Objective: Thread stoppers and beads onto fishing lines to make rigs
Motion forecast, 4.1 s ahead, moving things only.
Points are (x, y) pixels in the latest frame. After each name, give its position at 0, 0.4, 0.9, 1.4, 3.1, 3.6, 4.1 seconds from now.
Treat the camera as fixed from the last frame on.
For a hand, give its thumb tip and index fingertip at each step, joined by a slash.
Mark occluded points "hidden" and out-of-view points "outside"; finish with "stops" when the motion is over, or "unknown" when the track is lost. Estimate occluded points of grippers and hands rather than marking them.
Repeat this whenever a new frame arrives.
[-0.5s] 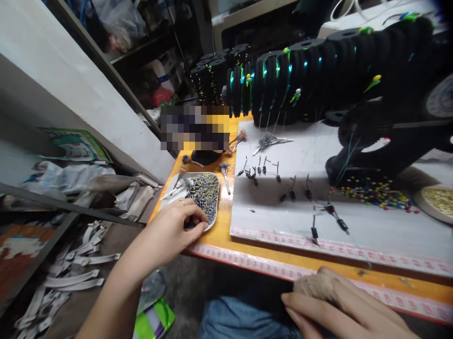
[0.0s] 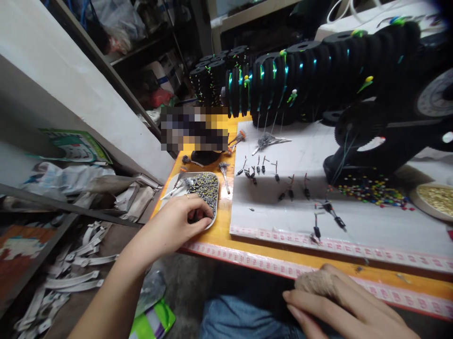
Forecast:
fishing line rig with black stoppers: hidden hidden (305, 223) (306, 224) hidden hidden (324, 218)
left hand: (208, 219)/(211, 224) (200, 215)/(197, 221) (320, 295)/(306, 291) (323, 299)/(306, 286) unknown

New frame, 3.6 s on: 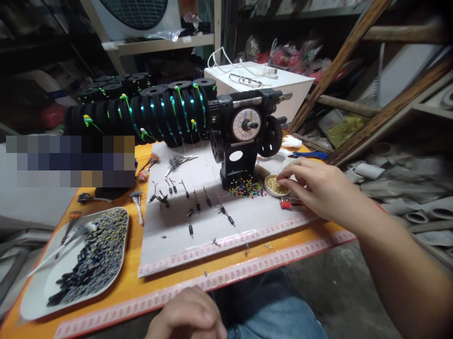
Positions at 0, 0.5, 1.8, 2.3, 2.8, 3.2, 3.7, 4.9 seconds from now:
fishing line rig with black stoppers: hidden (204, 230) (206, 234) (203, 236) (195, 237) (198, 231) (201, 246) (215, 246)
small gold bead: hidden (252, 278) (232, 312) (233, 316) (229, 332) hidden hidden hidden
right hand: (282, 178)/(280, 184) (250, 277)/(252, 290) (236, 313)/(230, 325) (239, 315)/(233, 327) (249, 330)/outside (239, 317)/outside unknown

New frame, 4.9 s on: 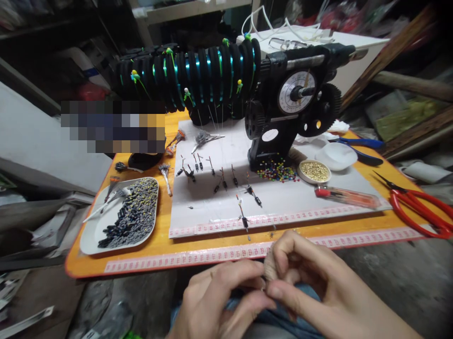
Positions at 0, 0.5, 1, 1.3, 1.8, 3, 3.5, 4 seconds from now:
fishing line rig with black stoppers: (244, 220) (241, 218) (241, 223) (258, 219) (238, 233) (229, 226) stops
left hand: (274, 303)/(266, 274) (255, 282)/(273, 278) (246, 265)/(254, 259) (271, 259)/(285, 230) (269, 267)/(277, 274) (256, 251)/(267, 254) (251, 248)/(256, 258) (255, 259)/(256, 270)
right hand: (265, 277)/(279, 285) (278, 267)/(273, 264) (292, 273)/(288, 290) (308, 272)/(324, 284) (290, 259)/(314, 264) (279, 260)/(264, 275) (272, 249)/(261, 242) unknown

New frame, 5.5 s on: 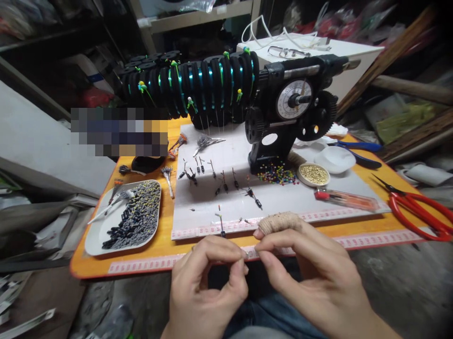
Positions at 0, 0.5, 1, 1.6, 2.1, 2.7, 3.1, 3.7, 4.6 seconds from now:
fishing line rig with black stoppers: (222, 232) (226, 233) (240, 228) (243, 230) (235, 220) (237, 201) (236, 202) (235, 202) (244, 203)
left hand: (240, 261)/(248, 265) (243, 265)/(254, 264) (257, 267)/(258, 272) (257, 265)/(259, 264) (247, 251)/(259, 248) (240, 225)/(246, 229) (235, 226)/(240, 229) (230, 229)/(235, 231) (228, 228)/(236, 229)
right hand: (263, 251)/(258, 253) (267, 260)/(263, 266) (259, 263)/(258, 274) (275, 257)/(260, 258) (271, 246)/(268, 249) (267, 222)/(263, 222) (261, 223)/(258, 224) (260, 222)/(258, 224) (275, 223)/(272, 224)

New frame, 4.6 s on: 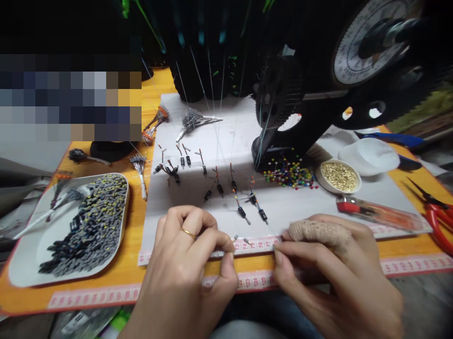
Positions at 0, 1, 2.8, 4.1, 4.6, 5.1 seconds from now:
red-handled pliers: (437, 217) (437, 217) (437, 217) outside outside outside
fishing line rig with black stoppers: (241, 212) (253, 237) (255, 294) (255, 272) (247, 267) (250, 267)
left hand: (219, 247)/(229, 253) (233, 311)/outside (289, 282)/(335, 324) (283, 330)/outside (275, 324)/outside (277, 326)/outside
right hand: (282, 242)/(280, 247) (295, 289)/(300, 303) outside outside outside outside

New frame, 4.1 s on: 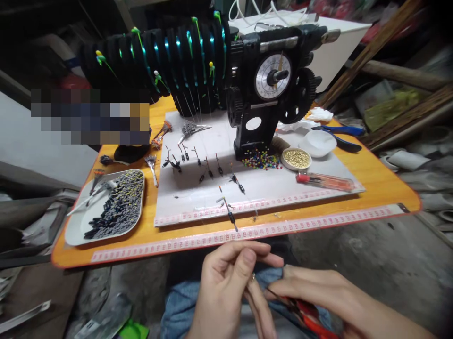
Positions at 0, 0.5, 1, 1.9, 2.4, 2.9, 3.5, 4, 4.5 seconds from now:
red-handled pliers: (304, 313) (290, 309) (290, 308) (290, 308) (321, 263) (385, 172) stops
fishing line rig with black stoppers: (231, 217) (227, 215) (229, 215) (229, 215) (225, 213) (235, 222) (219, 229) (223, 216) (225, 203)
left hand: (248, 245)/(270, 252) (244, 243)/(263, 251) (245, 244)/(264, 253) (245, 245)/(263, 253) (240, 240)/(262, 251) (254, 259)/(271, 264) (227, 227)/(243, 244) (231, 242)/(255, 263) (232, 262)/(243, 248)
right hand: (306, 338)/(281, 293) (276, 332)/(264, 315) (278, 332)/(267, 317) (278, 336)/(266, 320) unknown

